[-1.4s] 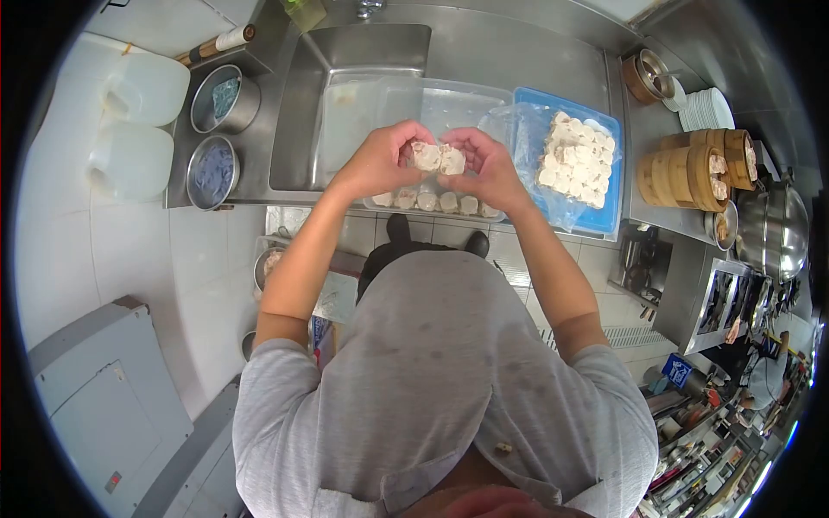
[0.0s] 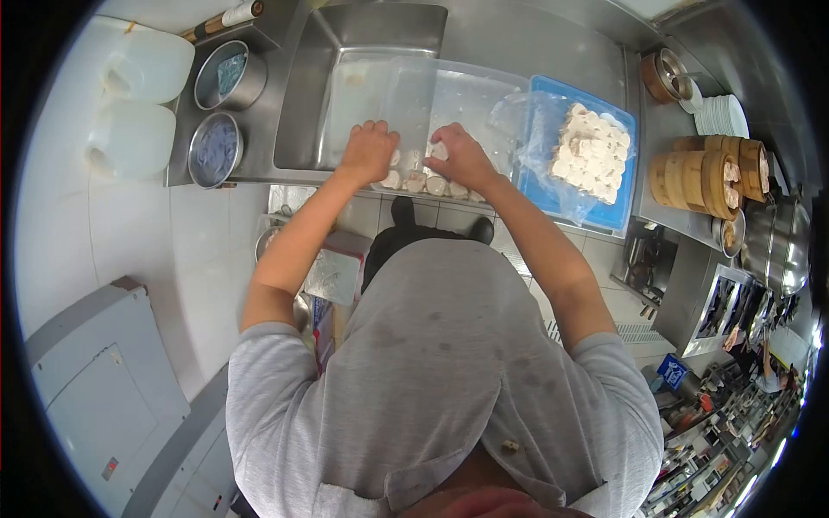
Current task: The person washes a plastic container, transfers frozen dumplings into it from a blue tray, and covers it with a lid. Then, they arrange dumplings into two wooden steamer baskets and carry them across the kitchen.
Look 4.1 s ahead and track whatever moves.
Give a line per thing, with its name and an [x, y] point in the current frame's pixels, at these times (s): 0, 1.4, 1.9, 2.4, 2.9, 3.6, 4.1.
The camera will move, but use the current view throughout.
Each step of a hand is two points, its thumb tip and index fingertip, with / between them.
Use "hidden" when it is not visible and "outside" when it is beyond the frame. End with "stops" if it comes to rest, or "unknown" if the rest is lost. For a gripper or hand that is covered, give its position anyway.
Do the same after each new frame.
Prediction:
thin clear plastic sheet: [551, 162] [551, 162] [551, 162] [551, 162] [551, 162] [568, 194] [578, 191]
frozen dumpling: hidden hidden [573, 169] [446, 150] hidden hidden hidden
frozen dumpling: hidden hidden [597, 178] [482, 157] hidden hidden hidden
left hand: [382, 158]/[390, 144] [583, 161]/[589, 138] [568, 186]/[578, 174] [439, 158]/[448, 146] [490, 151]/[492, 132] [576, 151]/[566, 144] [592, 170]/[588, 157]
right hand: [430, 162]/[437, 143] [599, 163]/[601, 139] [597, 196]/[590, 167] [488, 165]/[483, 150] [516, 165]/[529, 144] [617, 176]/[613, 179] [612, 175]/[615, 182]

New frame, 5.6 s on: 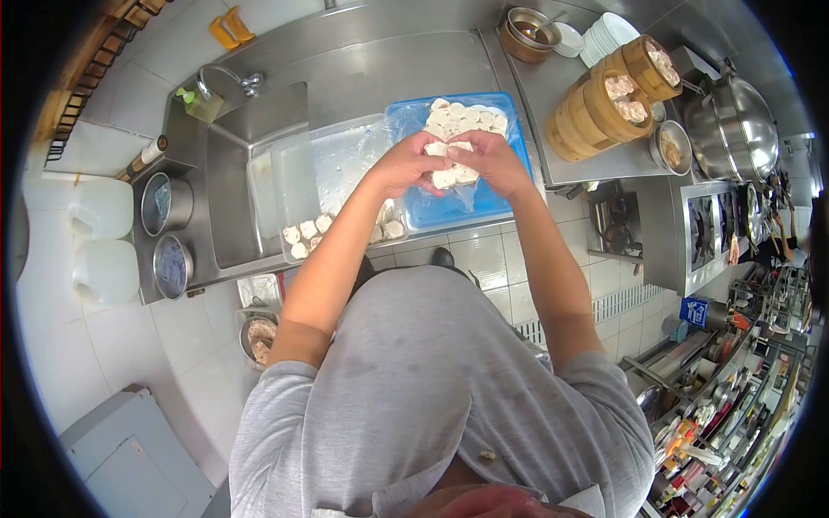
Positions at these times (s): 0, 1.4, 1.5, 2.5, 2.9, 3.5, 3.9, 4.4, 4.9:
small clump of frozen dumplings: [452, 164] [389, 165] [384, 167] [368, 208] hidden hidden hidden hidden hidden
frozen dumpling: hidden hidden hidden hidden hidden [472, 141] [375, 178] [314, 184] [269, 200]
frozen dumpling: hidden hidden hidden hidden hidden [482, 147] [393, 184] [357, 188] [382, 203]
left hand: [452, 162]/[449, 149] [379, 175]/[385, 157] [371, 176]/[381, 159] [363, 222]/[363, 203] [363, 218]/[363, 208] [380, 210]/[380, 196] [376, 192]/[379, 170] [302, 184]/[317, 169] [274, 211]/[274, 191]
right hand: [450, 153]/[447, 147] [398, 178]/[394, 156] [395, 179]/[390, 159] [386, 207]/[382, 203] [391, 195]/[390, 177] [466, 149]/[481, 134] [384, 201]/[389, 181] [355, 201]/[349, 183] [392, 203]/[391, 201]

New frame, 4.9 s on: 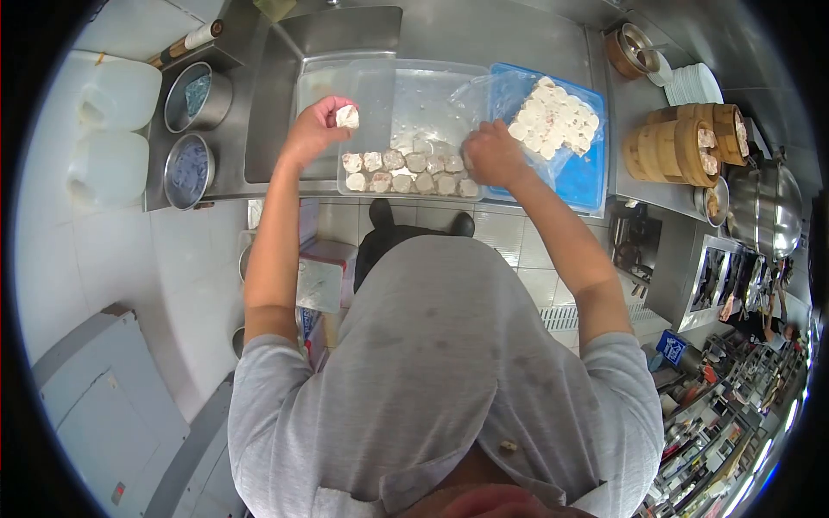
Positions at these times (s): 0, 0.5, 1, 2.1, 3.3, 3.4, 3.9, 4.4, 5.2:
frozen dumpling: [347, 118] [362, 133] [355, 136] stops
frozen dumpling: hidden hidden hidden hidden hidden hidden hidden [571, 147] [524, 181]
left hand: [351, 131]/[357, 109] [349, 140]/[358, 127] [346, 185]/[350, 166] [377, 198]/[381, 184] [528, 127]/[515, 104] [527, 122]/[510, 106] [543, 120]/[540, 119] [541, 122]/[548, 121] [464, 184]/[470, 178]
right hand: [480, 162]/[478, 159] [544, 145]/[549, 137] [485, 201]/[484, 197] [471, 214]/[481, 204] [556, 140]/[555, 147] [552, 138]/[552, 145] [558, 134]/[550, 128] [574, 144]/[566, 125] [514, 190]/[523, 166]

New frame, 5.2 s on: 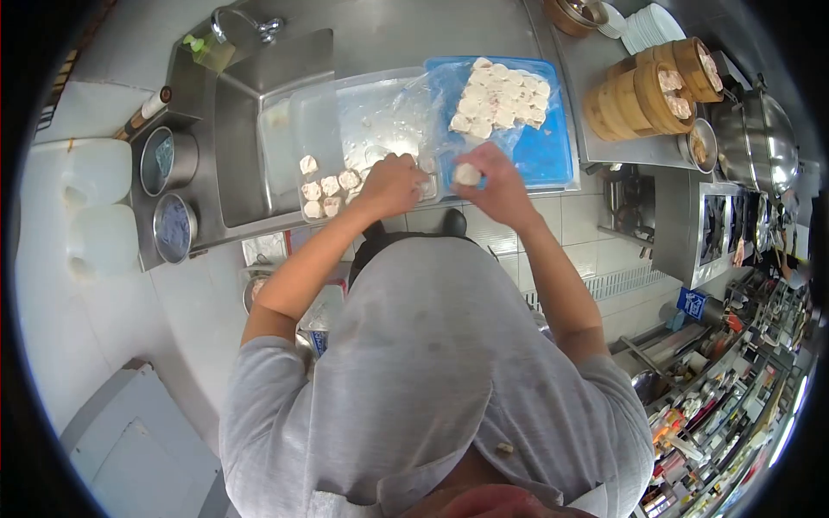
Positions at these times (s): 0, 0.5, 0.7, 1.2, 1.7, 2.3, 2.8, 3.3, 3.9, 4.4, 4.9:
block of frozen dumplings: [500, 98] [500, 98] [500, 98] [500, 98] [506, 99] [519, 95] [526, 94] [525, 93] [519, 94] stops
frozen dumpling: [466, 174] [419, 186] [418, 187] hidden hidden hidden hidden hidden hidden hidden hidden
frozen dumpling: hidden hidden hidden hidden hidden hidden hidden [527, 126] [523, 141] [524, 143] [338, 150]
left hand: [416, 189]/[422, 181] [403, 196]/[404, 186] [404, 196]/[406, 187] [418, 168]/[420, 157] [468, 131]/[462, 116] [509, 118]/[499, 115] [511, 121]/[512, 106] [509, 122]/[511, 104] [496, 109]/[505, 115] [446, 96]/[446, 87] [305, 166]/[310, 161]
right hand: [460, 185]/[462, 159] [432, 191]/[422, 185] [434, 194]/[426, 190] [455, 173]/[457, 161] [494, 140]/[503, 139] [523, 120]/[515, 128] [528, 124]/[518, 120] [528, 134]/[522, 120] [515, 149]/[531, 133] [512, 151]/[531, 140] [342, 161]/[339, 146]

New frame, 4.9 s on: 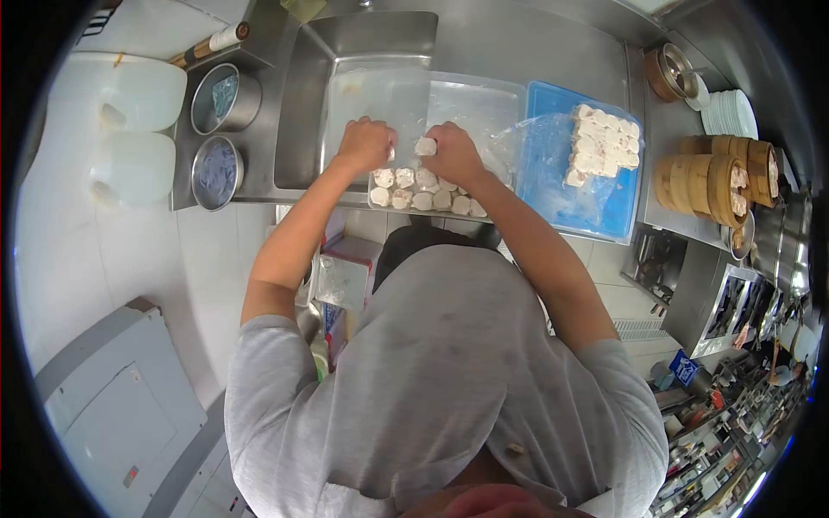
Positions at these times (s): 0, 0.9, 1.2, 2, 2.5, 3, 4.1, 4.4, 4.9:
block of frozen dumplings: [602, 142] [602, 147] [595, 144] [598, 152] stops
thin clear plastic sheet: [563, 162] [563, 162] [562, 184] [556, 189] [579, 157] stops
frozen dumpling: hidden hidden hidden hidden hidden hidden [560, 138] [510, 152] [466, 165]
frozen dumpling: hidden hidden hidden hidden hidden hidden [581, 146] [533, 153] [493, 161]
left hand: [383, 150]/[390, 146] [580, 122]/[571, 108] [603, 119]/[582, 103] [603, 138]/[596, 116] [598, 128]/[590, 97] [623, 167]/[617, 151] [554, 158]/[564, 129] [508, 173]/[513, 147] [458, 179]/[473, 152]
right hand: [427, 158]/[427, 141] [635, 170]/[641, 173] [632, 151]/[633, 156] [629, 156]/[638, 152] [636, 158]/[634, 152] [634, 159]/[631, 148] [567, 163]/[572, 138] [524, 178]/[527, 152] [500, 170]/[480, 155]

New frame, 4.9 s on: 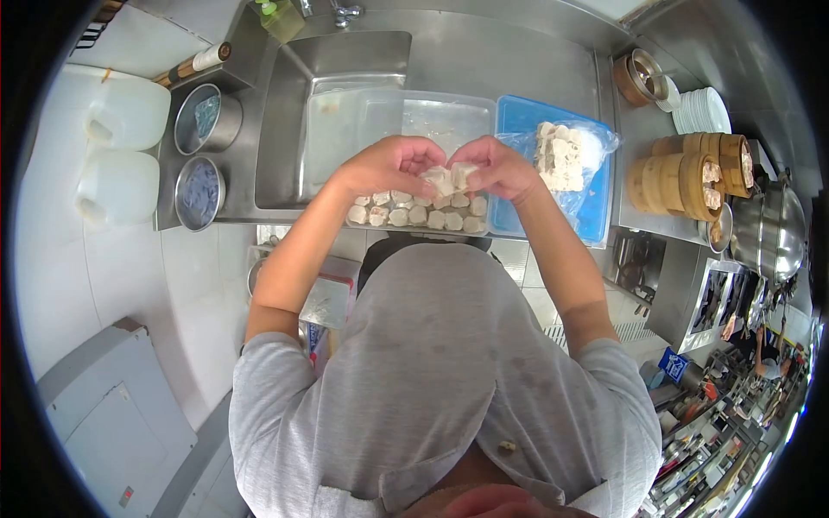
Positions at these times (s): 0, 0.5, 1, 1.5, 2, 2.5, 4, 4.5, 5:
frozen dumpling: [438, 180] [405, 162] hidden hidden hidden hidden hidden hidden hidden
frozen dumpling: [464, 175] [431, 161] hidden hidden hidden hidden hidden hidden hidden
small clump of frozen dumplings: hidden hidden hidden hidden [566, 174] [596, 182] [521, 165] [432, 114] [400, 148]
frozen dumpling: hidden hidden hidden hidden hidden hidden [538, 184] [495, 176] [453, 172]
left hand: [430, 194]/[444, 167] [404, 170]/[406, 152] [424, 160]/[425, 140] [561, 156]/[567, 131] [568, 179]/[562, 160] [610, 185]/[618, 166] [516, 199]/[538, 155] [448, 146]/[451, 85] [405, 167]/[414, 134]
right hand: [470, 183]/[451, 170] [429, 175]/[429, 154] [441, 175]/[449, 154] [564, 170]/[582, 175] [570, 185]/[576, 168] [594, 188]/[584, 174] [529, 202]/[535, 175] [493, 184]/[498, 168] [458, 183]/[460, 170]

